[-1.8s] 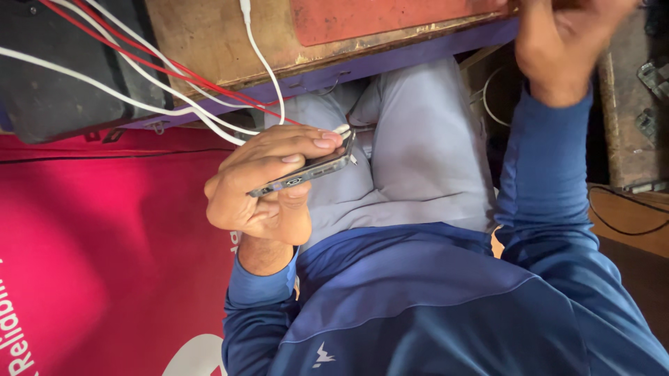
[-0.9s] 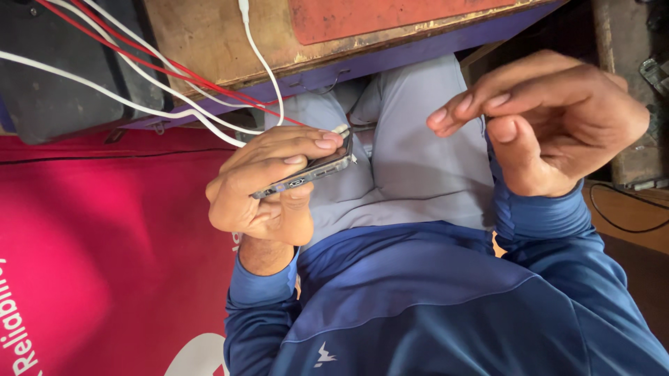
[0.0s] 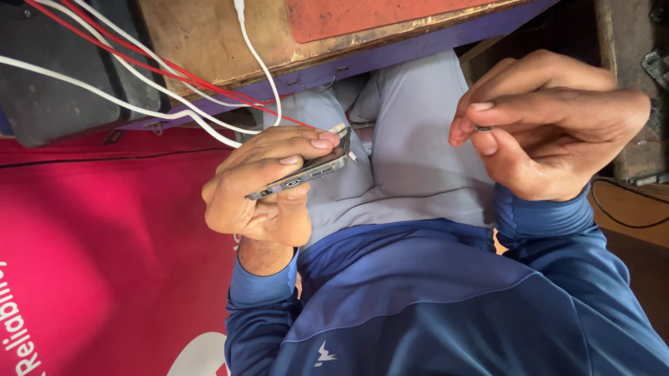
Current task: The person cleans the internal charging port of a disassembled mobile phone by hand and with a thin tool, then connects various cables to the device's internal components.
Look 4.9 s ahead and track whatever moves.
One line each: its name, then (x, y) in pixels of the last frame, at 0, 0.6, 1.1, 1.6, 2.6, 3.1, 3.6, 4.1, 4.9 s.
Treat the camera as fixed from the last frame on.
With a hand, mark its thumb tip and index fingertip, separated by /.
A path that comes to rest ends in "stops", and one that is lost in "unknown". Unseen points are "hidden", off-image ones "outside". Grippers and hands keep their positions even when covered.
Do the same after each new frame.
black smartphone: (308, 167) (340, 151) (343, 149) (343, 151) (351, 155) (349, 159) (355, 154) (358, 148) (360, 153)
white charging cable with orange tip: (141, 110) (137, 129) (148, 134) (148, 141) (160, 145) (161, 148) (179, 146) (186, 139) (184, 140)
small thin metal blade: (483, 128) (486, 126) (477, 131) (469, 139) (440, 174) (437, 177) (433, 204) (430, 198) (429, 188)
left hand: (302, 181)/(287, 157) (357, 163)/(340, 160) (369, 173)/(357, 165) (376, 176)/(363, 174) (389, 187)/(376, 182) (386, 190)/(373, 182) (395, 189)/(383, 177) (406, 190)/(386, 174) (386, 178)/(384, 170)
right hand: (479, 123)/(480, 104) (482, 118)/(480, 102) (475, 123)/(474, 107) (467, 131)/(465, 116) (445, 158)/(441, 146) (445, 170)/(453, 157) (431, 199)/(443, 188) (429, 199)/(442, 182) (430, 184)/(437, 167)

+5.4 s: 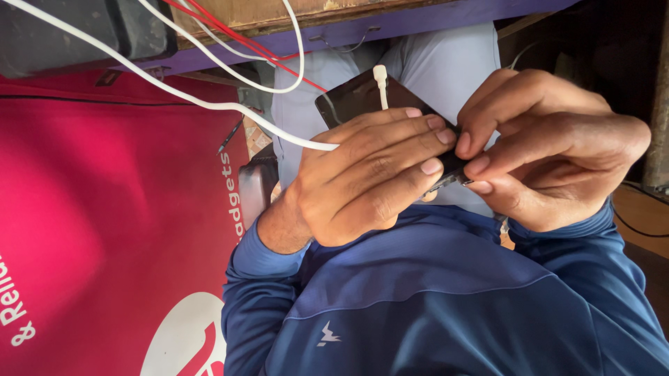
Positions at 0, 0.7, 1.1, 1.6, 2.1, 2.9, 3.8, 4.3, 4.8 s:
black smartphone: (393, 129) (388, 120) (381, 117) (382, 112) (398, 108) (386, 107) (291, 94) (297, 174) (315, 172)
white charging cable with orange tip: (193, 100) (195, 104) (191, 117) (191, 59) (178, 83) (172, 85) (153, 56) (224, 35) (251, 26)
left hand: (431, 170)/(431, 154) (436, 172)/(436, 156) (433, 174)/(433, 163) (389, 122)/(381, 98) (403, 117)/(399, 106) (391, 124)/(390, 116) (286, 111)/(262, 73) (219, 176)/(258, 129) (268, 154)/(285, 139)

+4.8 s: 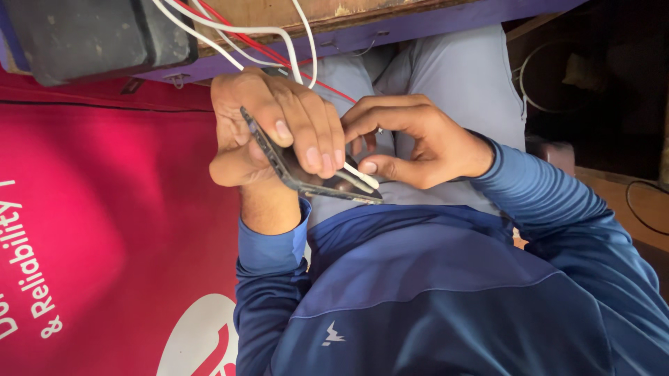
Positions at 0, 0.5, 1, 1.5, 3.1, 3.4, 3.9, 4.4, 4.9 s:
black smartphone: (308, 167) (306, 119) (340, 136) (369, 146) (382, 116) (392, 128) (396, 133) (394, 132) (390, 127)
white charging cable with orange tip: (246, 30) (237, 24) (468, 36) (357, 10) (241, 46) (249, 43) (242, 61) stops
black tweezers: hidden hidden hidden hidden hidden (560, 74) (546, 195) (545, 196) (544, 189)
left hand: (264, 150)/(280, 135) (285, 117)/(294, 91) (354, 131)/(347, 115) (390, 145)/(374, 127) (388, 113)/(376, 105) (393, 125)/(389, 120) (413, 137)/(397, 130) (407, 132)/(389, 130) (411, 129)/(392, 129)
right hand: (366, 163)/(349, 145) (394, 149)/(381, 139) (460, 106)/(446, 98) (478, 88)/(454, 100) unknown

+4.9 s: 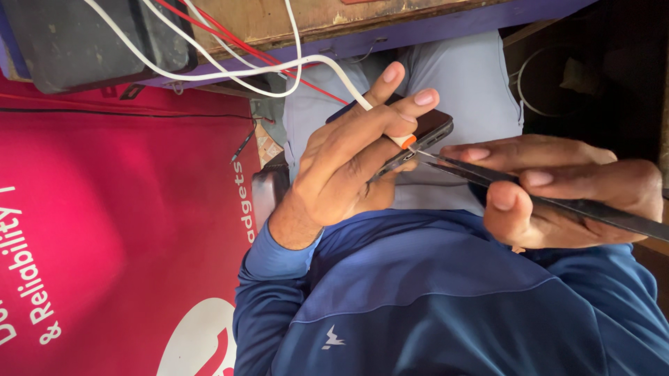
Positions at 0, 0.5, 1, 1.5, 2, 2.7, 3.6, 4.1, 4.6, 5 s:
black smartphone: (399, 136) (404, 135) (408, 145) (409, 143) (412, 144) (407, 142) (408, 153) (412, 152) stops
black tweezers: (549, 198) (552, 155) (555, 195) (550, 207) (555, 157) (549, 187) (557, 226) (550, 221) (563, 174) (554, 196)
left hand: (419, 138)/(402, 138) (410, 132)/(405, 134) (411, 141)/(408, 141) (414, 141)/(406, 144) (416, 142)/(409, 148) (414, 133)/(412, 131) (408, 139)/(414, 140) (416, 144)/(415, 148) (410, 146)/(423, 145) (407, 142)/(420, 142)
right hand: (495, 184)/(520, 162) (534, 149)/(522, 147) (500, 185)/(485, 169) (498, 179)/(496, 163) (539, 139)/(522, 142) (502, 173)/(511, 147) (504, 197)/(487, 169) (491, 204)/(511, 184) (535, 159)/(540, 147) (508, 185)/(540, 149)

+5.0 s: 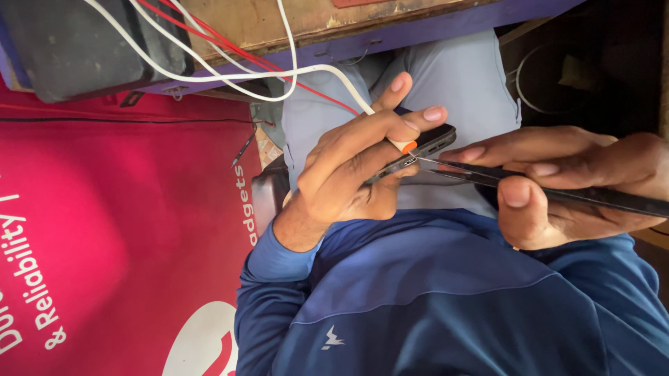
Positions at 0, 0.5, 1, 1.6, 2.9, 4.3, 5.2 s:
black smartphone: (405, 147) (401, 135) (407, 148) (408, 146) (409, 123) (393, 159) (399, 152)
white charging cable with orange tip: (251, 76) (254, 77) (255, 75) (258, 75) (272, 67) (514, 38) (521, 48)
black tweezers: (549, 190) (554, 173) (555, 210) (552, 203) hidden hidden hidden
left hand: (400, 139)/(412, 139) (403, 132)/(416, 116) (407, 138)/(414, 130) (408, 135)/(408, 129) (416, 118)/(412, 97) (401, 167)/(395, 149) (407, 158)/(402, 142)
right hand: (503, 180)/(533, 143) (505, 162)/(517, 133) (504, 182)/(528, 161) (498, 197)/(513, 171) (510, 24)/(498, 21) (432, 150)/(435, 145) (444, 154)/(420, 137)

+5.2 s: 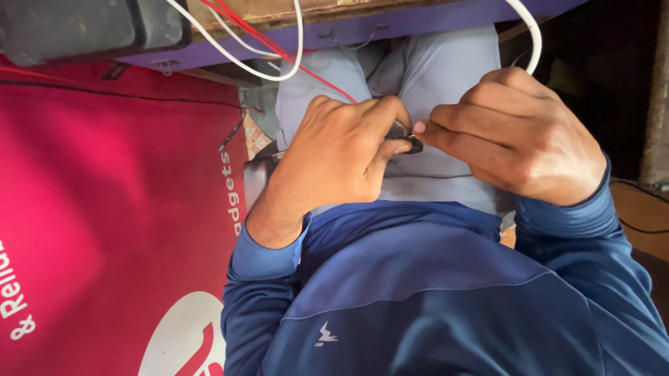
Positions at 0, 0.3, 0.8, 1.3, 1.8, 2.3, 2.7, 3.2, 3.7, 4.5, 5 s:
black smartphone: (397, 140) (401, 145) (406, 145) (408, 145) (407, 143) (410, 146) (419, 147) (404, 135) (414, 140) (390, 156) (395, 132)
white charging cable with orange tip: (533, 29) (529, 46) (524, 53) (517, 55) (512, 55) (530, 48) (299, 39) stops
left hand: (405, 147)/(401, 129) (404, 152)/(400, 135) (408, 150)/(406, 138) (409, 148)/(407, 136) (406, 146)/(408, 135) (413, 156)/(408, 138) (430, 153)/(421, 138) (437, 166)/(431, 157) (443, 179)/(448, 171) (430, 201)/(436, 175) (450, 192)/(439, 176)
right hand: (444, 142)/(421, 124) (457, 161)/(425, 134) (473, 167)/(429, 136) (474, 162)/(430, 134) (473, 156)/(430, 133) (466, 150)/(456, 133) (470, 143)/(457, 129) (433, 184)/(456, 159) (451, 161)/(464, 176) (435, 162)/(470, 174) (439, 141)/(471, 162)

